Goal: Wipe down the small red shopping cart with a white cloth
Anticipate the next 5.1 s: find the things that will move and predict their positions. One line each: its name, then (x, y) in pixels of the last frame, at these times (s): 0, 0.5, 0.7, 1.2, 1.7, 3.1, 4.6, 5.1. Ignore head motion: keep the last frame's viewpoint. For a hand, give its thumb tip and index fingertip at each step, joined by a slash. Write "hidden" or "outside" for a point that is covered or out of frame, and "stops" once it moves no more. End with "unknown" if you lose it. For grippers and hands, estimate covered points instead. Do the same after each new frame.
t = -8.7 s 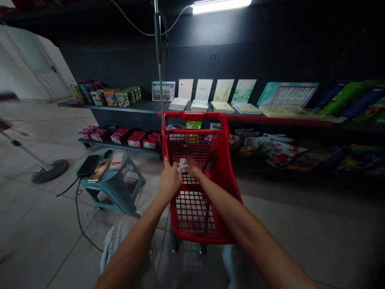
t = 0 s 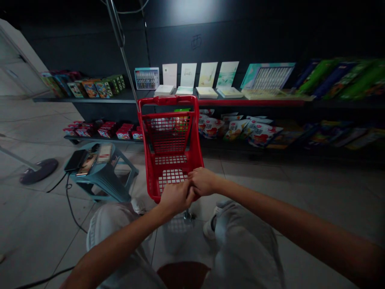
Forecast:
small red shopping cart: (172, 151) (172, 148) (172, 148) (175, 148) (187, 149) (197, 147) (197, 137) (198, 137)
white cloth: hidden hidden hidden (184, 157) (203, 137) (214, 145) hidden (169, 156)
left hand: (193, 190)/(190, 189) (185, 185)/(180, 192) (184, 185)/(179, 192) (174, 184)/(167, 191) (156, 164)/(152, 174) (169, 171)/(165, 173) (165, 164)/(168, 160) (166, 159)/(169, 160)
right hand: (190, 189)/(193, 187) (185, 187)/(190, 184) (188, 179)/(190, 178) (190, 154)/(190, 155) (208, 137)/(207, 138) (217, 139)/(219, 142) unknown

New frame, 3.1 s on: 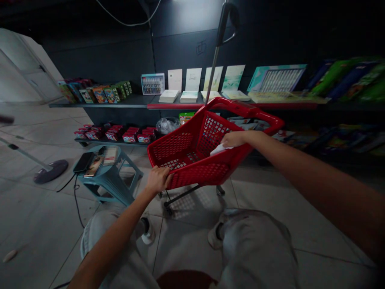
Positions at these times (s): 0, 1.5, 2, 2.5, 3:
small red shopping cart: (202, 151) (201, 141) stops
white cloth: (219, 149) hidden (173, 160) (189, 157) (236, 144)
left hand: (173, 175)/(168, 176) (169, 168)/(172, 164) (170, 163)/(173, 164) stops

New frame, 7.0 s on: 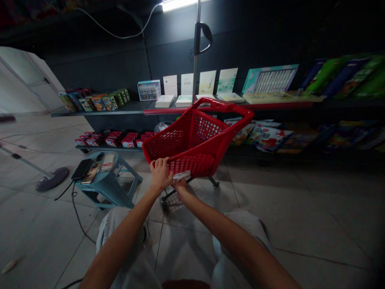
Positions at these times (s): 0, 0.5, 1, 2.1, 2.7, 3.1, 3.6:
small red shopping cart: (192, 144) (192, 145) (189, 145) (188, 149) (184, 151) stops
white cloth: (182, 175) (178, 172) (202, 162) (184, 147) (229, 136) (220, 151) (204, 163)
left hand: (170, 171)/(169, 158) (172, 169)/(171, 156) (167, 168)/(167, 157) (161, 167)/(161, 160) (154, 168)/(154, 163) stops
right hand: (171, 179)/(174, 177) (168, 176)/(169, 175) (196, 160)/(198, 160) (187, 156)/(182, 152) (226, 149)/(228, 140) (214, 160)/(218, 151) (208, 172)/(205, 165)

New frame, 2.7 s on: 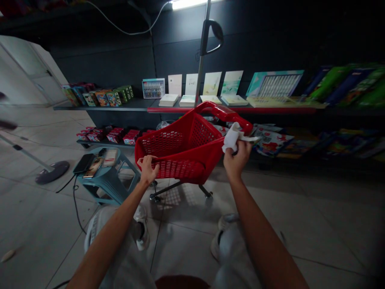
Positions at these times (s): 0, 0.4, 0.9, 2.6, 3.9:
white cloth: (233, 137) (223, 152) (206, 162) (196, 157) (203, 140)
right hand: (230, 150)/(231, 141) (216, 160)/(221, 151) (210, 171)/(207, 165) (190, 160)/(193, 155) (213, 144)/(210, 141)

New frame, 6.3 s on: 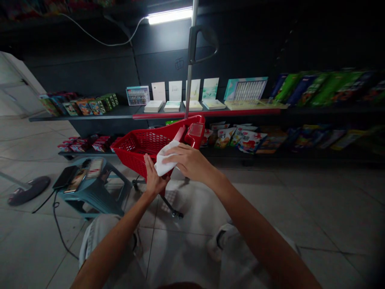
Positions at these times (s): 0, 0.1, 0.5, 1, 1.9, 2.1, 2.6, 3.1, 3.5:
white cloth: (167, 158) (170, 159) (179, 154) (201, 134) (164, 153) (155, 157) (187, 144) (201, 143) (197, 145)
right hand: (175, 162)/(163, 166) (176, 161)/(165, 166) (186, 151)/(174, 154) (210, 133)/(203, 122) unknown

